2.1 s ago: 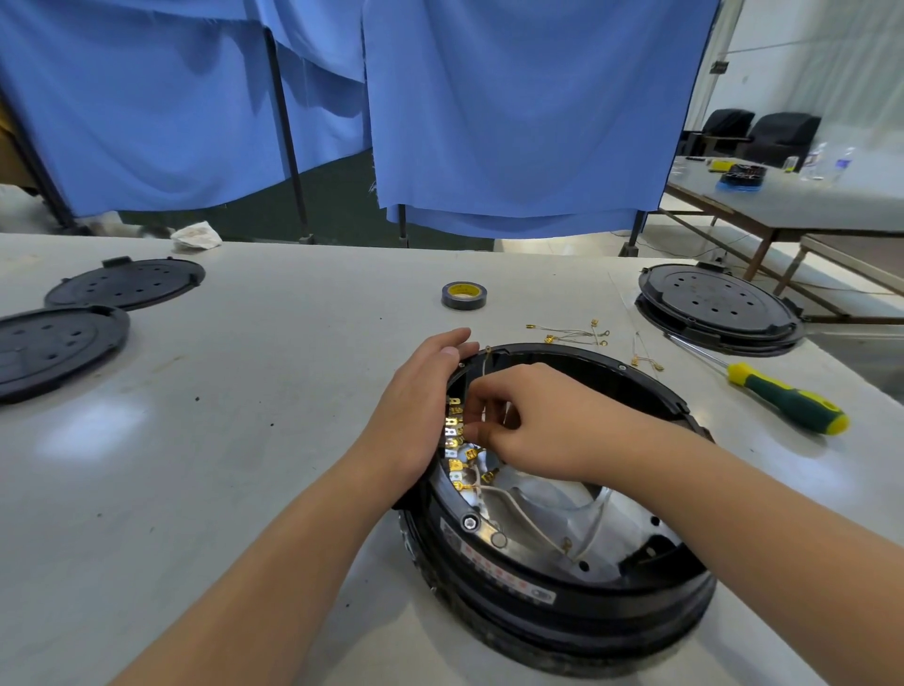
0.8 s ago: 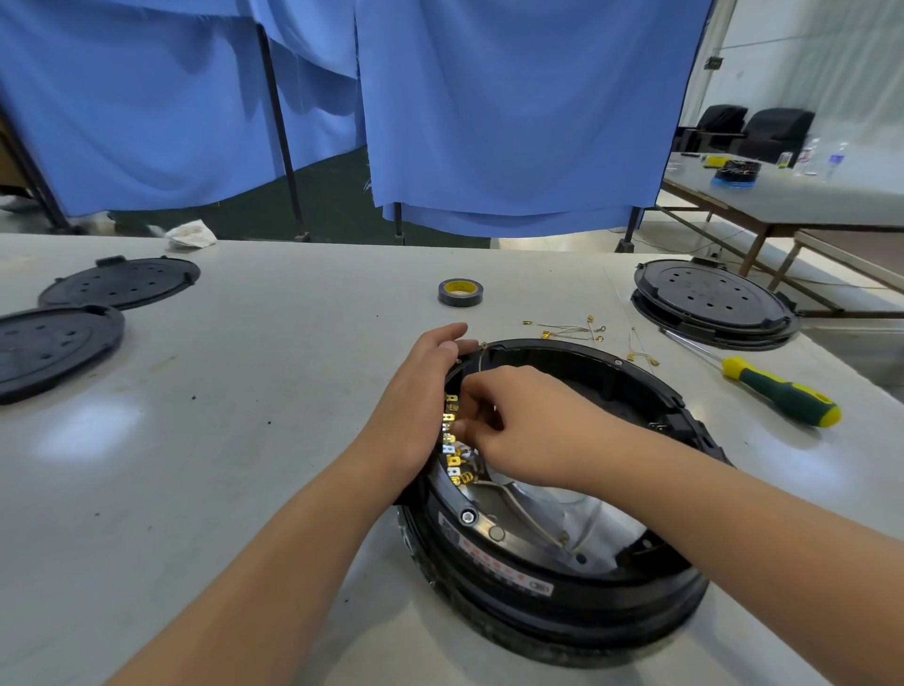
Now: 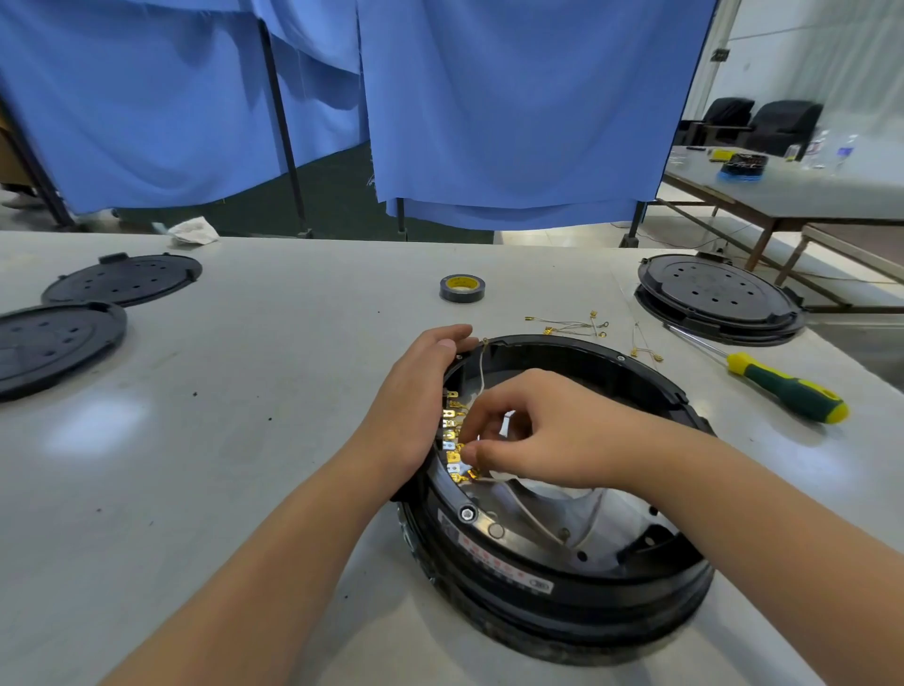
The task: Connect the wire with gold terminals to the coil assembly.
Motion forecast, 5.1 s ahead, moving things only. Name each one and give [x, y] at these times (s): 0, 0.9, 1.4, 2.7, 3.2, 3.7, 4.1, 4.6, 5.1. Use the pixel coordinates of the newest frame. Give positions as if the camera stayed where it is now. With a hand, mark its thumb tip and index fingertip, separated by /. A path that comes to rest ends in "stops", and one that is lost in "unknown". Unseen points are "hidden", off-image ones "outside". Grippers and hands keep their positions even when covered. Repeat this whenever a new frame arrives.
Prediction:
white wire with gold terminals: [520, 504] [519, 503] [527, 509] [528, 511] [533, 512] [526, 482] [520, 460] [514, 456] [515, 454]
right hand: [458, 446]/[454, 454] [451, 443]/[462, 453] [454, 443]/[470, 455] [466, 440]/[476, 451] [470, 474]/[463, 463] [456, 480]/[455, 475] [459, 479]/[454, 471] [461, 476]/[468, 481] [458, 474]/[471, 480]

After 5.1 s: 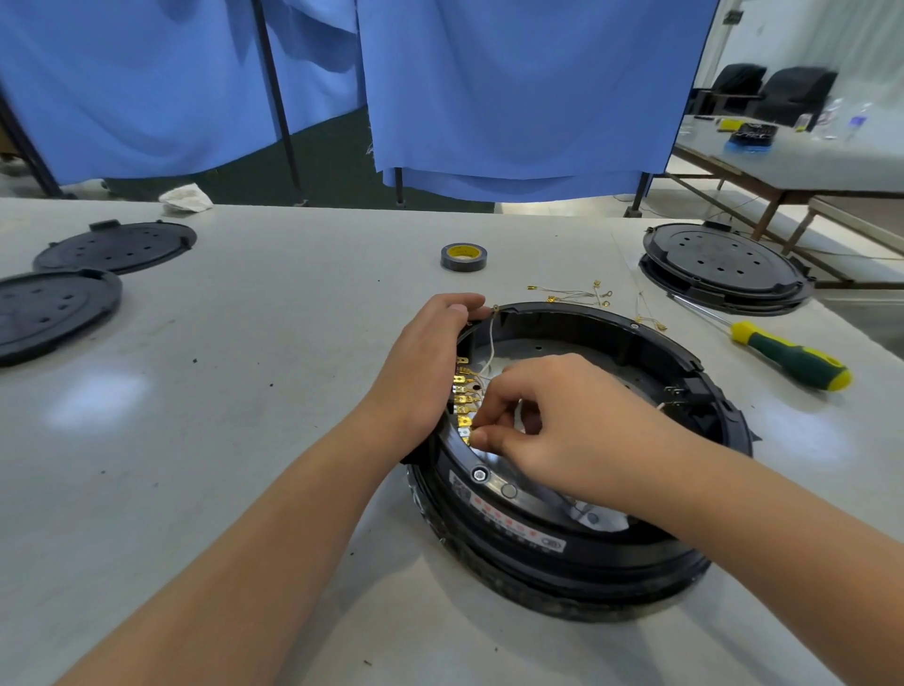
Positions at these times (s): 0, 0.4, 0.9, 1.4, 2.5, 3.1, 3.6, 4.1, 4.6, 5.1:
round black coil assembly housing: [576, 461] [578, 461] [577, 461] [577, 461] [575, 460] [563, 457] [557, 461] [546, 461] stops
white wire with gold terminals: [520, 417] [519, 419] hidden hidden hidden [529, 474] stops
left hand: [450, 309]/[486, 295] [450, 308]/[486, 296] [450, 309]/[487, 296] [452, 309]/[488, 296] [456, 312]/[490, 295] [458, 362]/[490, 302] [578, 383]/[603, 361] [659, 410]/[666, 415] [649, 398]/[673, 404] [664, 398]/[668, 420]
right hand: [462, 436]/[475, 442] [462, 432]/[474, 439] [459, 429]/[475, 439] [456, 424]/[474, 435] [450, 424]/[464, 430] [691, 298]/[679, 297] [661, 338]/[634, 325] stops

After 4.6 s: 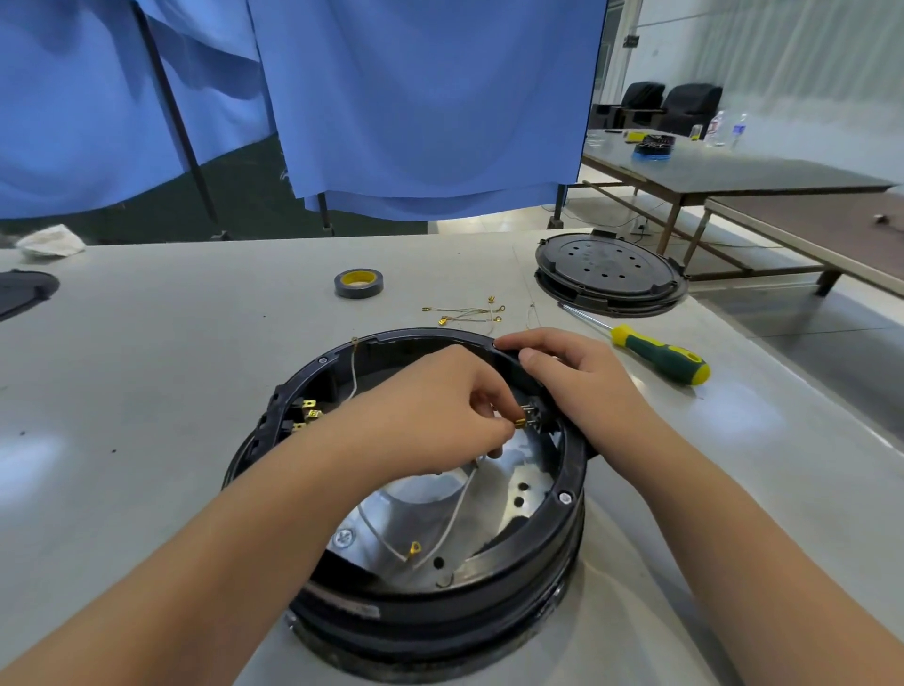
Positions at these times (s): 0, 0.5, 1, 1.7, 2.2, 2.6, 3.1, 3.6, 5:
round black coil assembly housing: [417, 498] [416, 498] [414, 497] [420, 493] [432, 486] [428, 489] [418, 492] stops
bent white wire with gold terminals: [534, 314] [534, 314] [534, 314] [534, 314] [534, 321] [507, 284] [384, 291] [395, 300] [364, 373]
left hand: [507, 419]/[531, 422] [522, 417]/[527, 439] [526, 415]/[517, 438] [379, 331]/[382, 305] [361, 352]/[372, 325] [363, 349]/[370, 318] [378, 329]/[382, 321] [353, 314]/[367, 328] [301, 285]/[350, 309]
right hand: [523, 353]/[494, 344] [524, 353]/[493, 341] [522, 355]/[493, 342] [576, 335]/[560, 325] [542, 328]/[541, 331] [511, 300]/[512, 305] [377, 306]/[378, 310] [379, 315]/[397, 304] [346, 354]/[345, 371]

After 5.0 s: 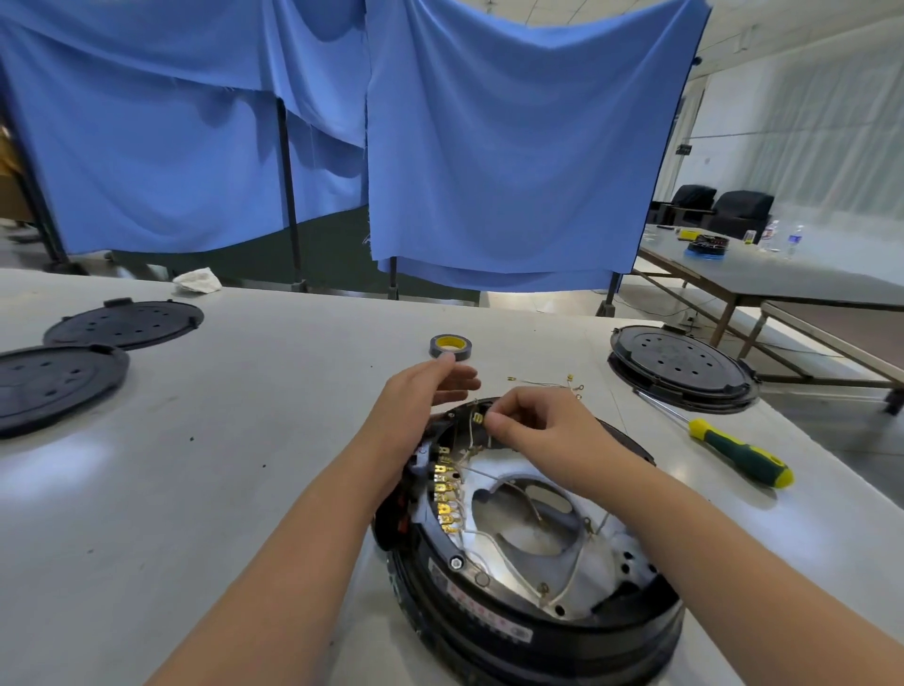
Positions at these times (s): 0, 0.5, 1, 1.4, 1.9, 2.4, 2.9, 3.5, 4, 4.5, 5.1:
bent white wire with gold terminals: [492, 431] [501, 481] [499, 479] [497, 478] [496, 478] [493, 476] [494, 477] [489, 472] stops
left hand: [449, 353]/[481, 376] [439, 355]/[490, 382] [441, 356]/[492, 385] [441, 353]/[495, 385] [442, 354]/[496, 385] [447, 353]/[500, 386] [450, 352]/[503, 384] [447, 363]/[443, 378] [444, 430]/[389, 452] [437, 422]/[405, 463] [437, 422]/[405, 461]
right hand: [480, 413]/[480, 428] [454, 455]/[467, 470] [448, 445]/[460, 464] [447, 442]/[465, 463] [446, 440]/[469, 462] [444, 442]/[480, 457] [443, 439]/[474, 455] [442, 441]/[466, 460] [449, 441]/[462, 462] [447, 439]/[457, 462] [446, 439]/[454, 464]

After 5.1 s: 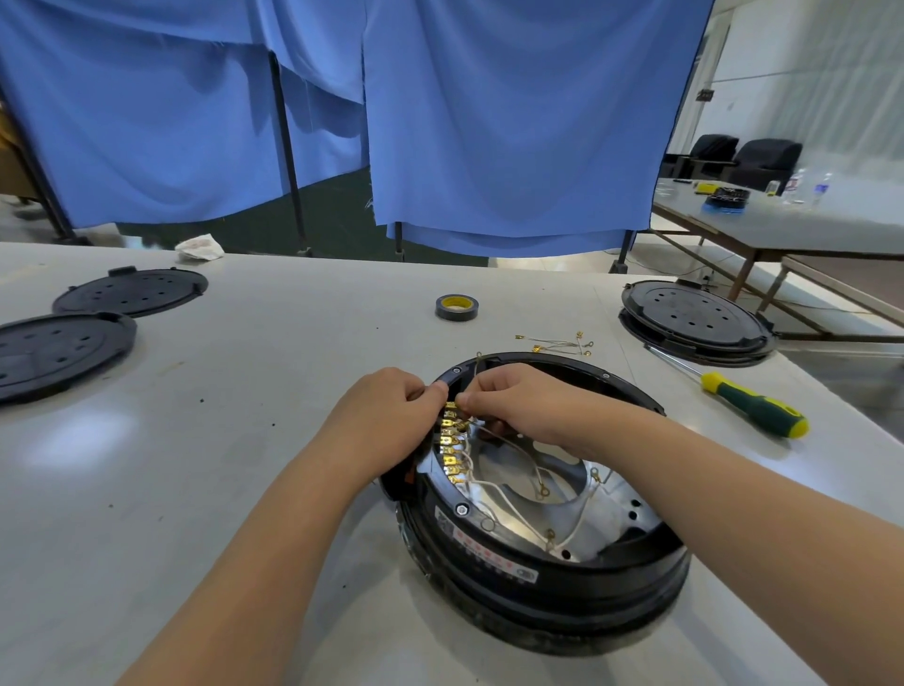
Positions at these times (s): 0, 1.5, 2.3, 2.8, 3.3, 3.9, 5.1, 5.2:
round black coil assembly housing: [540, 499] [551, 498] [551, 498] [551, 499] [544, 499] [544, 495] [517, 474] [517, 478]
bent white wire with gold terminals: [492, 429] [457, 434] [454, 432] [454, 433] [466, 412] [501, 372] stops
white wire with gold terminals: [552, 341] [552, 341] [552, 341] [552, 341] [552, 341] [552, 341] [577, 342] [598, 331]
left hand: [442, 378]/[411, 417] [438, 385]/[392, 421] [439, 384]/[389, 423] [440, 384]/[395, 423] [452, 384]/[416, 388] [455, 396]/[465, 383] [433, 378]/[440, 360] [434, 379]/[443, 361]
right hand: [451, 395]/[460, 418] [452, 420]/[455, 424] [452, 415]/[457, 422] [447, 414]/[454, 421] [464, 407]/[457, 390] [629, 377]/[612, 377] [592, 341]/[591, 345] [599, 327]/[596, 331]

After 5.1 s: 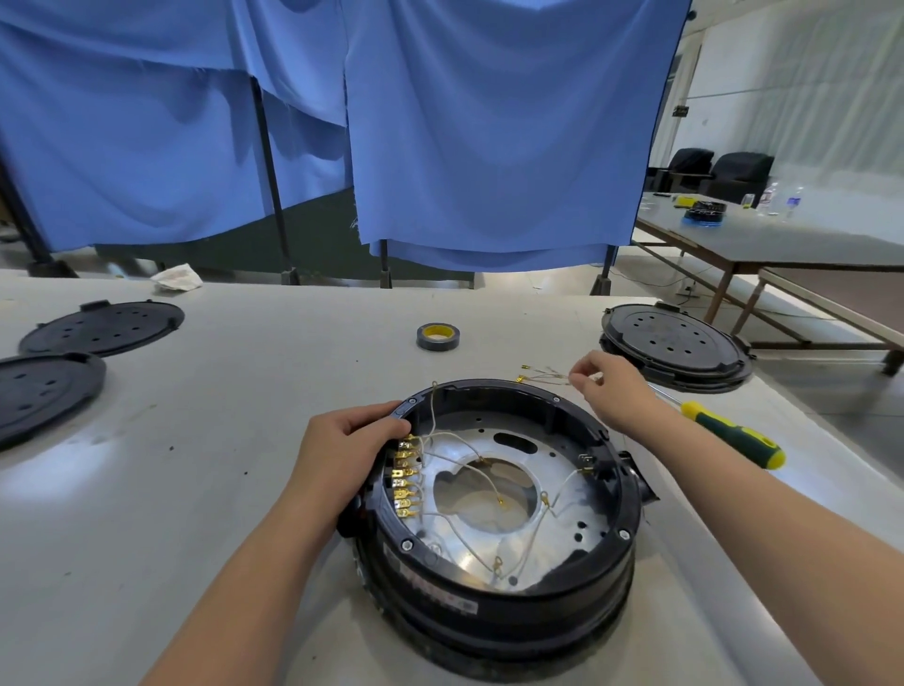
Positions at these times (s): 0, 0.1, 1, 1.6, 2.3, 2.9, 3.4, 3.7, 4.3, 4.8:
round black coil assembly housing: [494, 523] [495, 527] [518, 540] [518, 540] [518, 540] [518, 540] [518, 540] [515, 548] [519, 555] [520, 556]
white wire with gold terminals: [557, 375] [576, 364] [497, 397] [468, 436] [483, 450] [475, 467] [457, 432] [455, 444] [435, 481] [430, 481]
left hand: [408, 423]/[415, 406] [409, 424]/[418, 406] [442, 403]/[444, 395] [442, 400]/[445, 381] [464, 419]/[449, 400] [439, 402]/[443, 420] [439, 412]/[441, 435] [409, 401]/[433, 416] [380, 382]/[442, 389] [388, 377]/[441, 378]
right hand: [571, 373]/[570, 377] [577, 361]/[574, 365] [488, 464]/[476, 463] [478, 508]/[475, 505] [499, 472]/[490, 445] [488, 497]/[484, 494] [432, 432]/[437, 414] [441, 447]/[433, 436] [422, 490]/[417, 479] [418, 485]/[408, 485]

